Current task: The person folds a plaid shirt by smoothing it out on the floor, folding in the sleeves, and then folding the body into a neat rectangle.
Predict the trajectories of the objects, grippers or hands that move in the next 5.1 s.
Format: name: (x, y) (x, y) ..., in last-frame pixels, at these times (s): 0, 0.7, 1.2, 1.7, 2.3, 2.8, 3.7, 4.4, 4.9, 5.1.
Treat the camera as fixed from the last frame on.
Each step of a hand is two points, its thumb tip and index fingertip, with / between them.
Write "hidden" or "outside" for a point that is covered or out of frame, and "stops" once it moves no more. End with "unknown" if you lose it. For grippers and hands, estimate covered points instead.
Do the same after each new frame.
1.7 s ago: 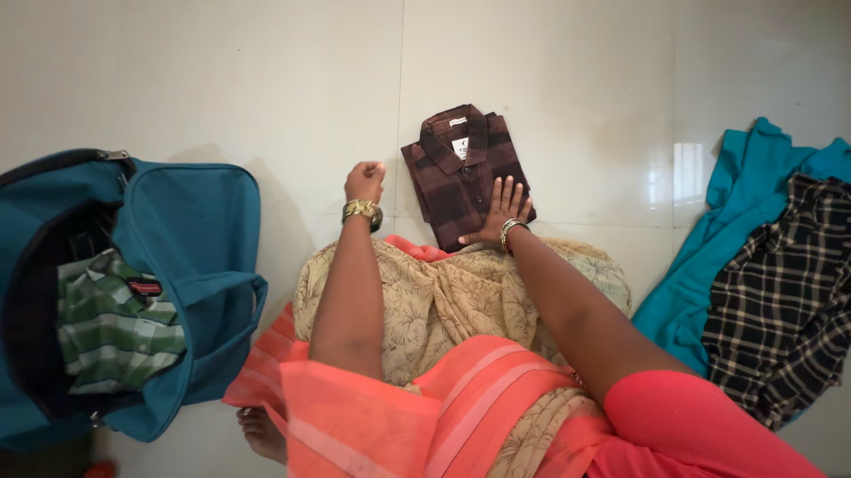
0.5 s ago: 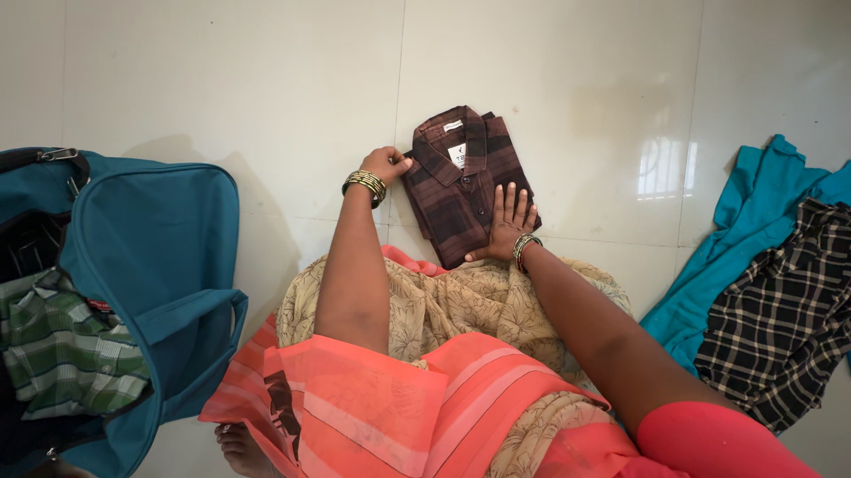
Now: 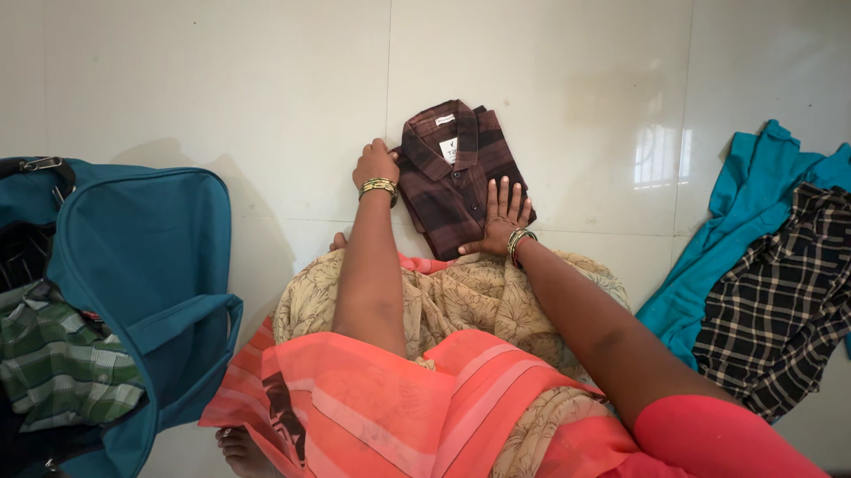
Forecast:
maroon and black plaid shirt: (463, 181) (456, 186) (445, 177) (443, 172) (445, 172) (445, 173) (446, 175) (449, 168) (458, 163) (458, 163)
left hand: (394, 154)/(382, 152) (479, 217)/(450, 194) (481, 216)/(459, 182) (481, 211)/(459, 178) (482, 211)/(448, 180) (479, 213)/(457, 181) (480, 212)/(458, 180) (483, 212)/(463, 176) (415, 155)/(409, 154) (389, 138)/(378, 142)
right hand: (460, 253)/(496, 181) (477, 223)/(489, 182) (468, 165)/(478, 132) (449, 169)/(447, 147) (448, 157)/(457, 152) (453, 154)/(458, 136) (467, 149)/(483, 115) (467, 187)/(496, 143) (510, 150)/(510, 134) (517, 143)/(515, 132)

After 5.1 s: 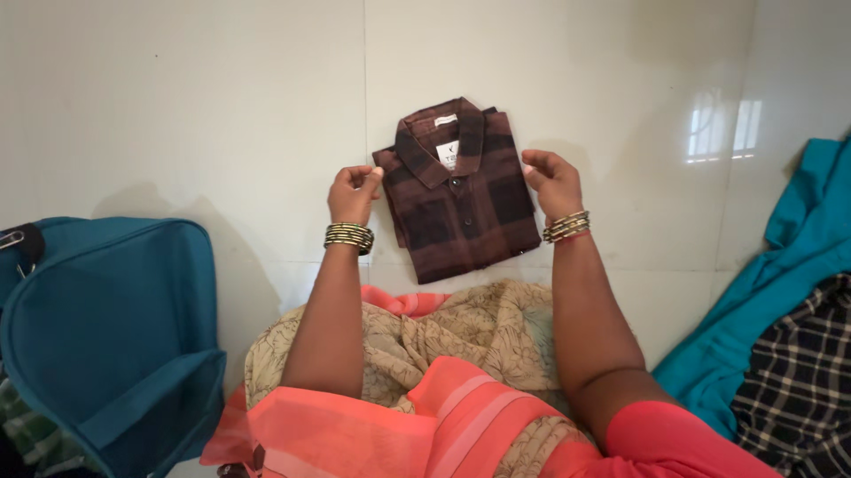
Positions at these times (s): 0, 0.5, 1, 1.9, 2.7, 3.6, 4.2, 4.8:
left hand: (377, 172)/(367, 173) (392, 177)/(382, 179) (390, 175)/(384, 175) (407, 188)/(374, 176) (406, 193)/(389, 193) (394, 177)/(381, 171) (414, 213)/(394, 194) (449, 193)/(440, 181)
right hand: (527, 167)/(526, 153) (530, 166)/(529, 157) (518, 172)/(515, 159) (512, 180)/(519, 159) (507, 182)/(515, 174) (511, 176)/(517, 161) (512, 181)/(526, 162) (475, 213)/(476, 209)

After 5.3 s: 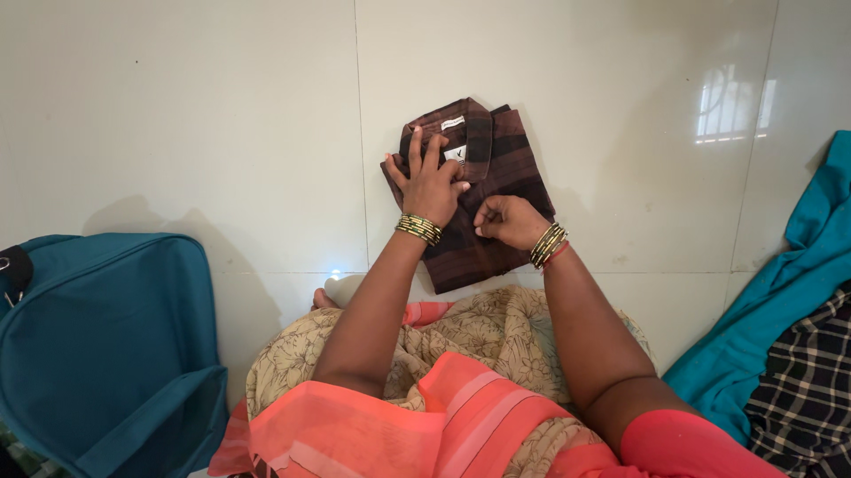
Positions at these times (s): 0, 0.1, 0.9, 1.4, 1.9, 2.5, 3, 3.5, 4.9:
maroon and black plaid shirt: (471, 197) (471, 198) (463, 211) (466, 222) (467, 230) (462, 215) stops
left hand: (468, 188)/(457, 182) (467, 184)/(457, 179) (477, 220)/(452, 198) (498, 240)/(452, 204) (434, 199)/(398, 177) (441, 190)/(390, 155) (444, 191)/(391, 146) (404, 165)/(378, 152) (478, 225)/(423, 187)
right hand: (478, 231)/(480, 226) (478, 234)/(481, 227) (471, 219)/(462, 216) (516, 168)/(521, 150) (514, 172)/(517, 159) (500, 180)/(504, 145) (498, 182)/(510, 142) (517, 155)/(522, 146) (512, 158)/(501, 178)

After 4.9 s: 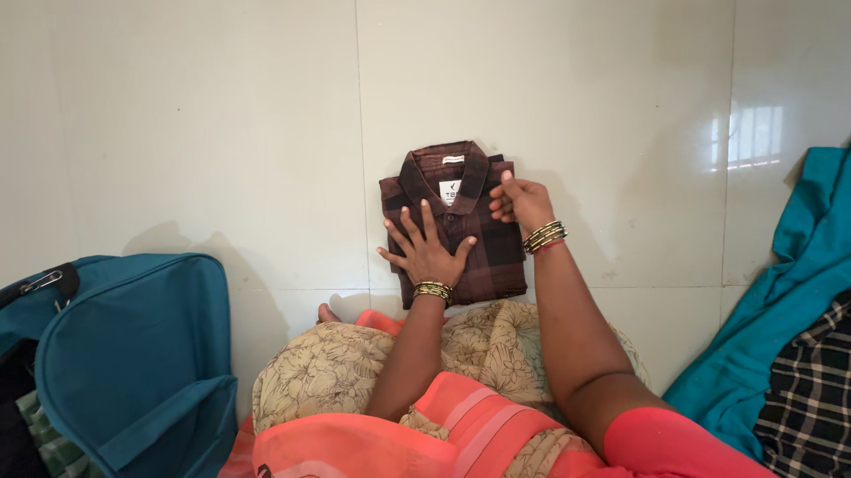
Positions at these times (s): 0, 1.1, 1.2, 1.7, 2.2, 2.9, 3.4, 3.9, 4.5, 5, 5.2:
maroon and black plaid shirt: (453, 226) (466, 312) stops
left hand: (476, 237)/(423, 201) (278, 304)/(283, 297) (259, 341)/(269, 338) outside/(301, 472) outside (223, 472)/(270, 434) outside/(247, 465) (262, 406)/(272, 385) (470, 338)/(446, 319) (485, 323)/(463, 304) (478, 324)/(459, 306)
right hand: (506, 173)/(497, 192) (482, 285)/(498, 234) (470, 302)/(465, 256) (459, 297)/(451, 259) (462, 312)/(457, 264) (410, 393)/(412, 329) outside/(531, 477) (810, 368)/(819, 323) (705, 341)/(710, 314) (686, 364)/(701, 340) (660, 332)/(677, 306)

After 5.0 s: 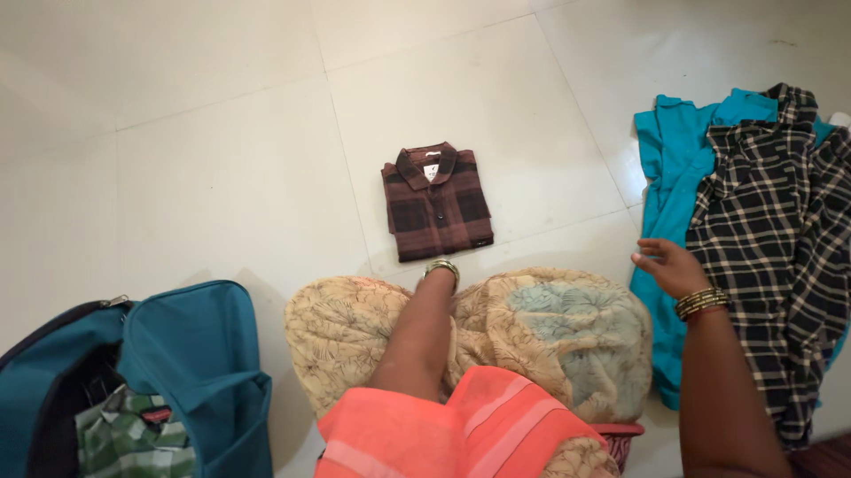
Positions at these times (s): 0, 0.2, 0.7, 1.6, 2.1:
maroon and black plaid shirt: (436, 203) (436, 203) (436, 203) (450, 185) (452, 180)
left hand: (470, 273)/(452, 273) (466, 278)/(450, 277) (430, 251)/(417, 252) (427, 211)/(410, 218) (427, 209)/(397, 190)
right hand: (628, 255)/(634, 241) (594, 230)/(600, 215) (493, 186)/(496, 179) (484, 199)/(491, 209) (483, 199)/(487, 204)

